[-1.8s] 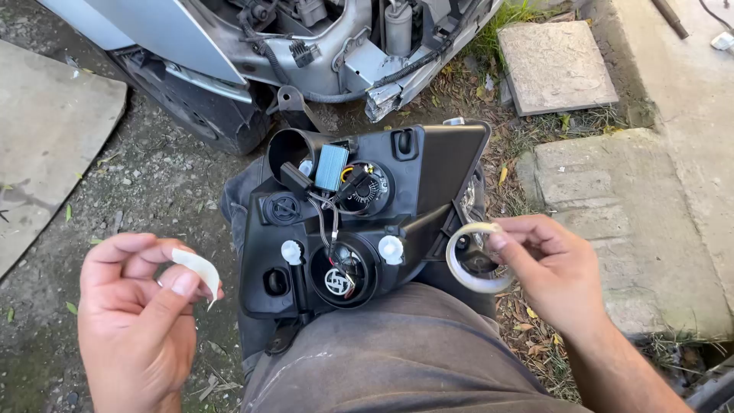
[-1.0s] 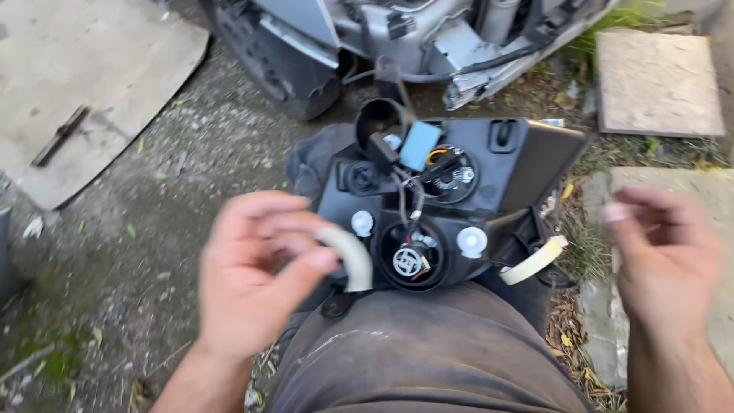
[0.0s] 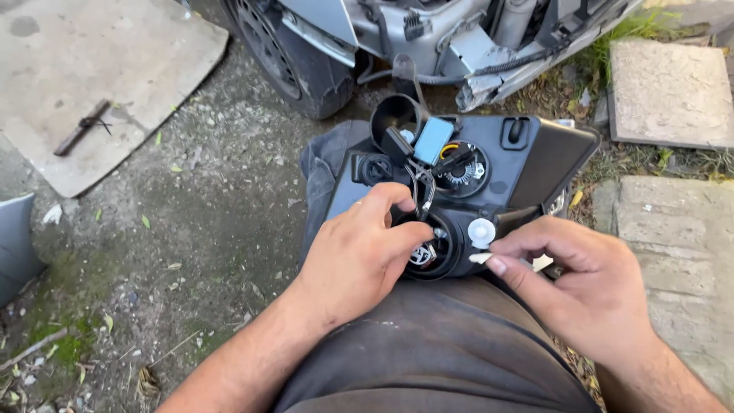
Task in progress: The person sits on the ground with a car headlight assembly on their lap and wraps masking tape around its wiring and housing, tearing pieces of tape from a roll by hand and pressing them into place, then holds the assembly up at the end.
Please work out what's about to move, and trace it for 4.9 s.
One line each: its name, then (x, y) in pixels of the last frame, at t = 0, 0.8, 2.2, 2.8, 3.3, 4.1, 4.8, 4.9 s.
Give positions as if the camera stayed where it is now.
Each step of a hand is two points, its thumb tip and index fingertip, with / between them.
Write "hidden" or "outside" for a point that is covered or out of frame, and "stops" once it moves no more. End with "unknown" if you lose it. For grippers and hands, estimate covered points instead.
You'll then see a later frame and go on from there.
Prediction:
torn strip of masking tape: (483, 258) (445, 289) (493, 246) (477, 249) (511, 246) (493, 225) (484, 258) (485, 256)
thin headlight wire with metal terminal: (434, 236) (434, 245) (448, 236) (448, 238) (449, 240) (454, 242) (446, 243) (448, 241)
left hand: (409, 244)/(424, 236) (404, 265)/(425, 247) (435, 244)/(438, 233) (438, 244)/(440, 235) (432, 248)/(436, 237) stops
right hand: (500, 267)/(503, 258) (464, 295)/(459, 289) (504, 251)/(507, 254) (466, 251)/(477, 251) (489, 243)/(503, 250) (472, 258)/(493, 215) (470, 254)/(478, 254) (471, 253)/(476, 253)

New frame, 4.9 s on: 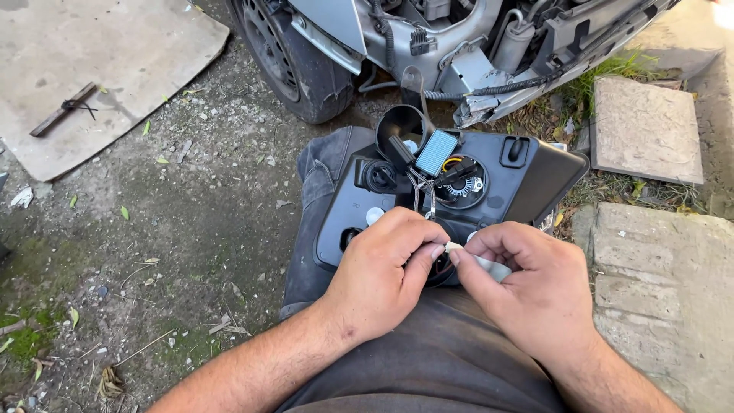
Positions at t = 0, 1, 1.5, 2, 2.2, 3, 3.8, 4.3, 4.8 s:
torn strip of masking tape: (482, 263) (481, 260) (501, 225) (509, 257) (495, 246) (498, 226) (474, 231) (459, 263) (448, 259)
thin headlight wire with metal terminal: (446, 247) (451, 245) (457, 240) (463, 238) (462, 237) (461, 237) (455, 241) (465, 242) hidden
left hand: (433, 251)/(443, 243) (434, 250)/(442, 241) (439, 244)/(445, 232) (445, 241)/(452, 228) (446, 239)/(450, 228) (444, 240)/(449, 229) (447, 242)/(450, 229) (449, 247)/(451, 237) (439, 248)/(447, 237)
right hand: (468, 260)/(473, 260) (480, 264)/(485, 262) (502, 260)/(518, 224) (507, 262)/(517, 249) (496, 254)/(509, 238) (502, 244)/(524, 217) (474, 254)/(493, 224) (466, 247)/(506, 217) (466, 265)/(479, 224)

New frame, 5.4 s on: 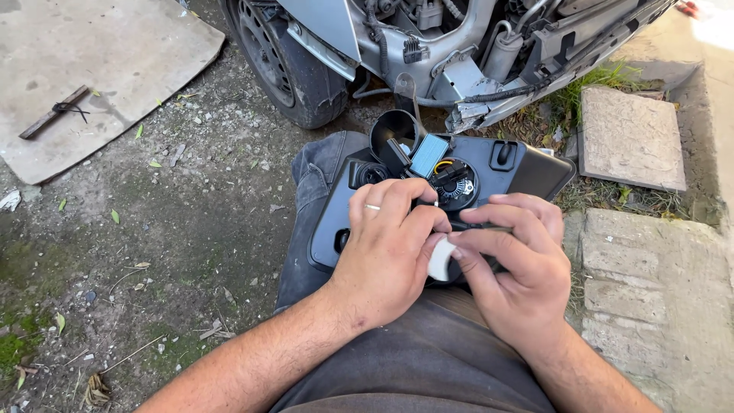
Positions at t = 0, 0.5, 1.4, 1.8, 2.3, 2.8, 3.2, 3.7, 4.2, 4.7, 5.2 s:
torn strip of masking tape: (440, 258) (452, 240) (464, 240) (454, 242) (459, 250) (462, 242) (452, 246) (452, 248) (448, 237) stops
left hand: (436, 240)/(442, 229) (439, 240)/(444, 229) (430, 240)/(431, 233) (434, 241)/(434, 235) (422, 245)/(426, 241) (425, 241)/(425, 234) (425, 245)/(428, 242) (429, 248)/(433, 240) (435, 240)/(434, 212) (430, 239)/(434, 237) (422, 236)/(435, 221)
right hand: (456, 249)/(456, 242) (456, 251)/(471, 253) (471, 248)/(486, 255) (459, 247)/(471, 255) (455, 262)/(466, 256) (473, 258)/(476, 244) (464, 249)/(456, 230) (451, 248)/(458, 229) (457, 255)/(461, 212) (450, 245)/(447, 236) (462, 245)/(451, 236)

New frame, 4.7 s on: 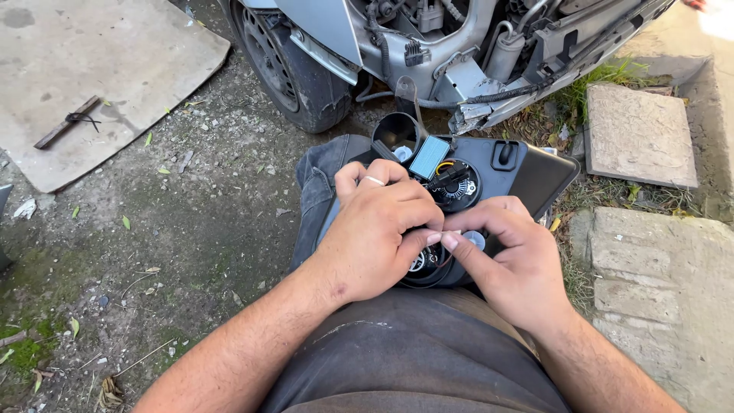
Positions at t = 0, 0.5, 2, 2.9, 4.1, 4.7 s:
torn strip of masking tape: (443, 236) (444, 237) (443, 242) (442, 246) (443, 248) (443, 254)
left hand: (429, 238)/(434, 235) (422, 235)/(435, 219) (426, 247)/(439, 213) (433, 251)/(444, 230) (439, 254)/(443, 246) (422, 252)/(432, 238)
right hand: (451, 243)/(448, 234) (463, 243)/(452, 234) (463, 247)/(455, 232) (464, 273)/(454, 253) (462, 258)/(462, 258) (460, 260)/(453, 222)

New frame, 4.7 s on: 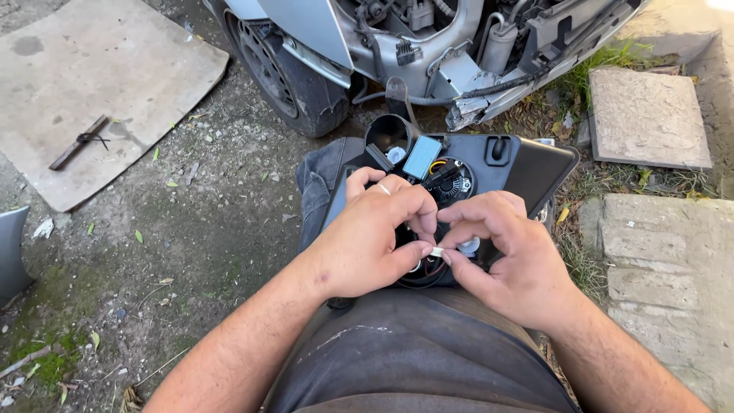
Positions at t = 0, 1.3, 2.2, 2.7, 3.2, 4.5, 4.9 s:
torn strip of masking tape: (437, 251) hidden (451, 242) (450, 246) (446, 241) (448, 242) (443, 236)
left hand: (416, 251)/(424, 236) (439, 234)/(442, 235) (428, 242)/(440, 245) (434, 249)/(439, 248) (428, 240)/(440, 229) (428, 244)/(434, 245) (426, 236)/(427, 238)
right hand: (455, 257)/(445, 219) (455, 248)/(456, 241) (461, 255)/(458, 240) (459, 258)/(458, 246) (453, 255)/(451, 241) (452, 250)/(450, 249) (548, 217)/(527, 229)

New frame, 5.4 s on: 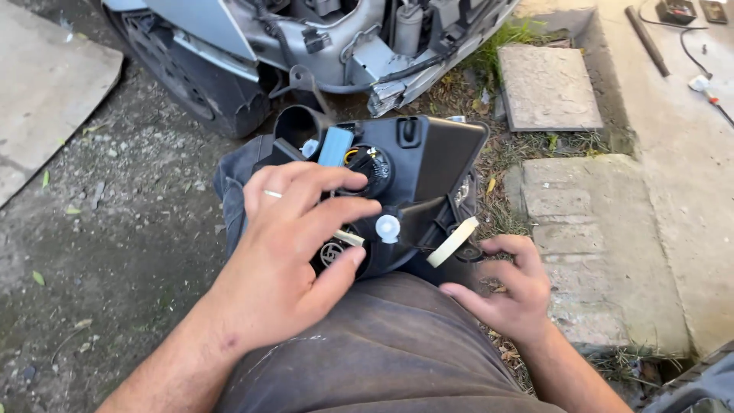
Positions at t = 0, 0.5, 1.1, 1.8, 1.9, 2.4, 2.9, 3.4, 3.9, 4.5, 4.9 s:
roll of masking tape: (452, 242) (478, 248) (499, 294) (507, 349) (512, 356) (518, 273) (451, 271) hidden hidden hidden hidden
torn strip of masking tape: (349, 239) (349, 239) (349, 239) (349, 239) (349, 239) (349, 239) (349, 239) (349, 239) (349, 239) (362, 253) hidden
torn strip of masking tape: hidden hidden hidden (433, 273) (437, 277) (262, 196) (332, 253) (386, 261) (395, 248) (393, 237) (376, 240)
thin headlight wire with metal terminal: (341, 235) (341, 235) (341, 235) (341, 235) (341, 235) (341, 235) (341, 235) (341, 235) (341, 235) (354, 253) (358, 247)
left hand: (353, 259)/(373, 214) (382, 277)/(399, 234) (448, 282)/(460, 278) (397, 250)/(405, 250) (401, 256)/(411, 256) (223, 188)/(220, 163) (305, 249)/(281, 201) (378, 269)/(369, 230) (354, 264)/(354, 281) (350, 253)/(348, 253) (352, 240)/(356, 247)
right hand: (446, 286)/(476, 278) (458, 260)/(470, 229) (460, 331)/(513, 228) (487, 404)/(522, 388) (491, 408)/(517, 391) (497, 294)/(525, 253) (451, 301)/(493, 220) (403, 278)/(401, 266) (406, 255)/(403, 259) (404, 255)/(402, 249) (377, 253)/(379, 248)

